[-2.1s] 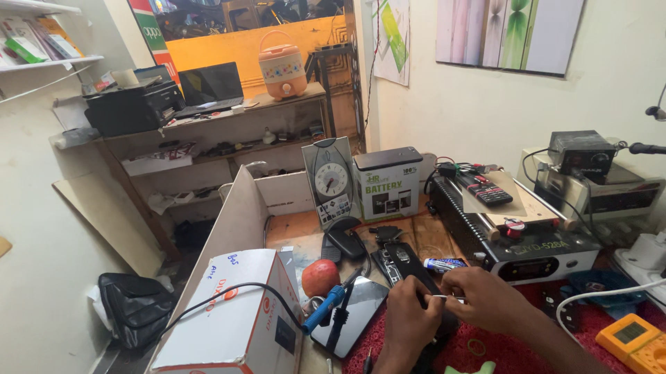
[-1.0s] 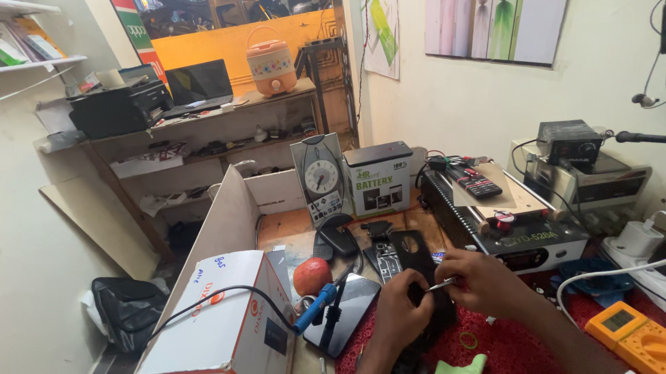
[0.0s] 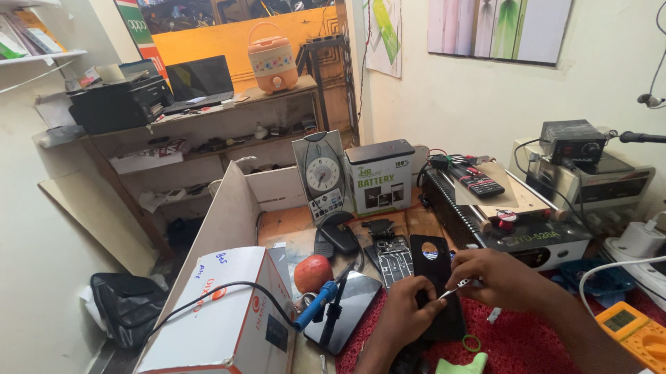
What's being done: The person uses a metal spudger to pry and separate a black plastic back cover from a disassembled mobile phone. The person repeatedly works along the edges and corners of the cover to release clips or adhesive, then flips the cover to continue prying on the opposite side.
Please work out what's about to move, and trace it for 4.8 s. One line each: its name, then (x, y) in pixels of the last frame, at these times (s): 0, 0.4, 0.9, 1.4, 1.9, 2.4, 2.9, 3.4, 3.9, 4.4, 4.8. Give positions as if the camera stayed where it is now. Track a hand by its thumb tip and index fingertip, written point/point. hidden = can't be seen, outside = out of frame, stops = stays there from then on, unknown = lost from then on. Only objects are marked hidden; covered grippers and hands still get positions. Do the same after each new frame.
black phone back cover: (437, 285) (439, 283) (439, 284) (435, 278) (435, 278) (432, 275) stops
left hand: (446, 306)/(433, 302) (447, 306)/(433, 303) (443, 304)/(431, 303) (445, 294)/(436, 282) (443, 291)/(435, 287) (437, 289)/(431, 277) (440, 289)/(434, 282) (437, 290)/(432, 285) (432, 285)/(425, 281) (437, 287)/(429, 283) (434, 288)/(431, 282)
right hand: (461, 298)/(448, 290) (464, 297)/(452, 288) (470, 293)/(460, 288) (460, 294)/(454, 280) (463, 294)/(460, 284) (465, 284)/(462, 276) (460, 283)/(460, 275) (465, 287)/(464, 279) (457, 284)/(455, 273) (462, 287)/(458, 277) (460, 290)/(451, 277)

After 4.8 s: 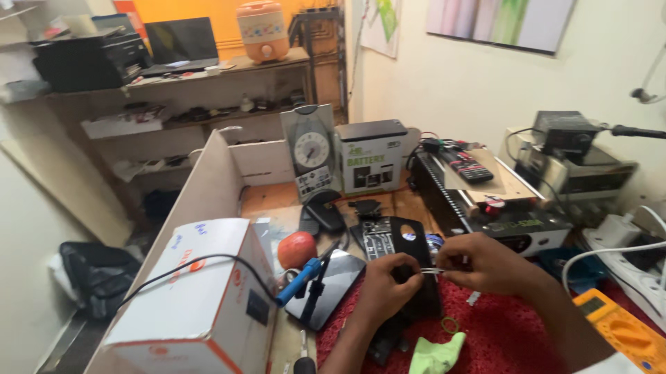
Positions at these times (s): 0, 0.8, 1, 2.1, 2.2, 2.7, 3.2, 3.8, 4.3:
black phone back cover: (415, 264) (415, 261) (411, 257) (412, 259) (411, 257) (420, 283) (426, 300) (436, 300) (436, 296)
metal tweezers (prying tool): (436, 270) (435, 267) (437, 254) (451, 253) (453, 252) (451, 250) (453, 247) (474, 247) (477, 243)
left hand: (421, 277)/(418, 271) (416, 273)/(416, 269) (412, 262)/(406, 251) (403, 253)/(397, 232) (407, 257)/(398, 234) (412, 261)/(416, 255) (414, 262)/(412, 244) (404, 254)/(403, 254) (398, 245)/(404, 255)
right hand: (446, 280)/(439, 266) (444, 274)/(439, 267) (442, 262)/(440, 258) (436, 270)/(438, 273) (438, 270)/(440, 273) (442, 261)/(443, 264) (436, 252)/(437, 249) (449, 247)/(451, 248) (452, 240)/(453, 242)

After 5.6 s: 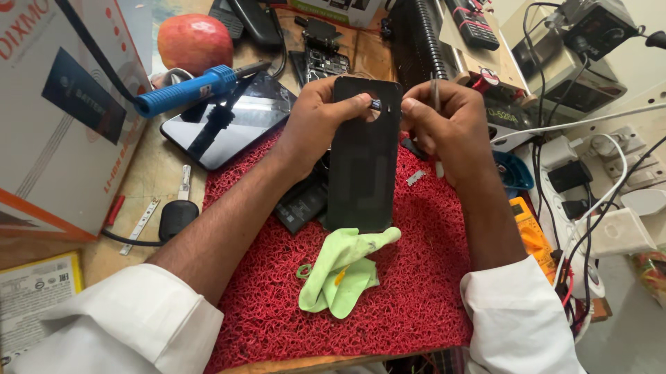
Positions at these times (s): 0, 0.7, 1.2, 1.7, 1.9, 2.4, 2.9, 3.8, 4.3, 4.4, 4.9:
black phone back cover: (363, 156) (360, 148) (360, 151) (362, 150) (363, 152) (363, 155) (364, 151) (393, 174) (392, 153) (394, 162) (427, 103)
metal tweezers (prying tool): (436, 114) (396, 106) (411, 153) (411, 154) (410, 155) (399, 132) (405, 132) (423, 133) (436, 109) (445, 112) (485, 132)
left hand: (366, 98)/(370, 109) (364, 102)/(377, 71) (365, 101)/(376, 74) (365, 104)/(376, 74) (369, 107)/(378, 79) (370, 112)/(381, 82) (367, 105)/(377, 75) (406, 161)/(406, 119) (417, 143)/(415, 89) (418, 145)/(416, 86) (401, 96)/(391, 70)
right hand: (408, 104)/(404, 104) (398, 111)/(392, 106) (387, 116)/(386, 108) (388, 115)/(386, 108) (387, 115)/(387, 109) (386, 115)/(386, 113) (390, 103)/(387, 100) (417, 133)/(420, 141) (417, 105)/(423, 119) (425, 105)/(427, 113) (449, 110)/(447, 108)

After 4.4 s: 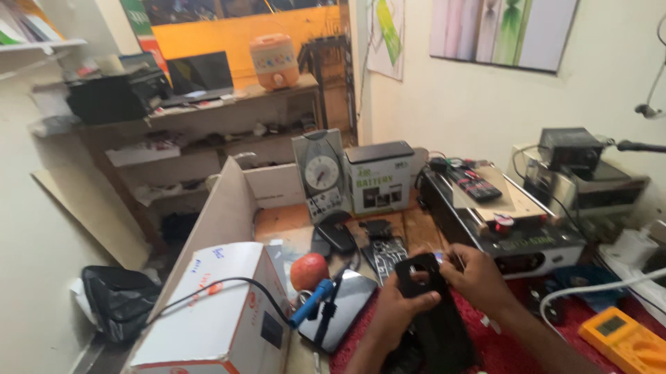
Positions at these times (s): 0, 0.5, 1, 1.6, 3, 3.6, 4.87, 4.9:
black phone back cover: (434, 312) (436, 265) (437, 260) (421, 274) (432, 261) (432, 261) (427, 269) (427, 270)
metal tweezers (prying tool): (458, 261) (487, 272) (488, 270) (468, 278) (484, 272) (479, 265) (481, 274) (481, 275)
left hand: (439, 298)/(425, 255) (415, 268)/(405, 250) (415, 270)/(420, 272) (415, 275)/(416, 270) (404, 270)/(402, 257) (413, 272)/(414, 265) (393, 267)/(398, 259) (395, 267)/(399, 258)
right hand: (440, 261)/(446, 265) (452, 266)/(453, 263) (451, 257)/(452, 258) (438, 303)/(437, 287) (449, 259)/(450, 259) (443, 266)/(446, 264) stops

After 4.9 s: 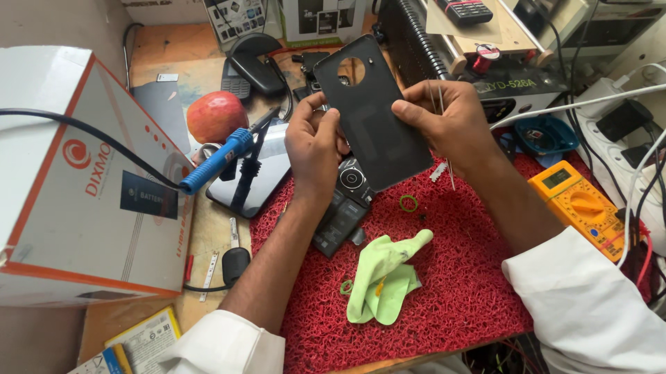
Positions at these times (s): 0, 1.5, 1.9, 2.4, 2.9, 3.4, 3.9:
black phone back cover: (374, 113) (385, 134) (388, 146) (391, 153) (399, 149) (406, 127) (392, 134)
metal tweezers (prying tool): (442, 119) (433, 111) (438, 120) (432, 136) (446, 130) (462, 97) (444, 107)
left hand: (332, 109)/(337, 98) (324, 117)/(338, 139) (333, 121)/(342, 147) (335, 119)/(335, 126) (338, 121)/(335, 131) (333, 111)/(331, 121) (354, 115)/(349, 91)
right hand: (398, 106)/(394, 105) (402, 116)/(406, 121) (400, 133)/(403, 132) (395, 149)/(399, 142) (406, 142)/(409, 138) (426, 106)/(424, 109) (410, 113)/(412, 100)

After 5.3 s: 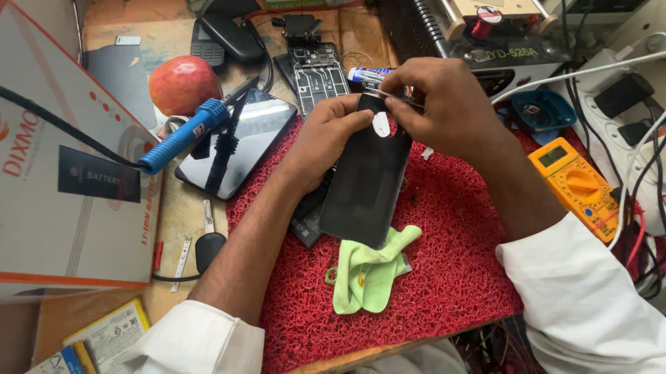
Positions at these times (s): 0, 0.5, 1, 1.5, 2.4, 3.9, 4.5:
metal tweezers (prying tool): (394, 97) (392, 99) (389, 100) (380, 97) (377, 94) (387, 100) (391, 98)
left hand: (371, 111)/(386, 114) (366, 105)/(382, 113) (364, 103)/(382, 116) (362, 102)/(372, 120) (361, 99)/(379, 112) (378, 120)/(385, 115) (378, 122)/(388, 112)
right hand: (386, 102)/(386, 88) (387, 105)/(386, 89) (381, 105)/(379, 90) (373, 101)/(375, 91) (372, 97)/(373, 84) (384, 105)/(376, 92) (381, 104)/(374, 90)

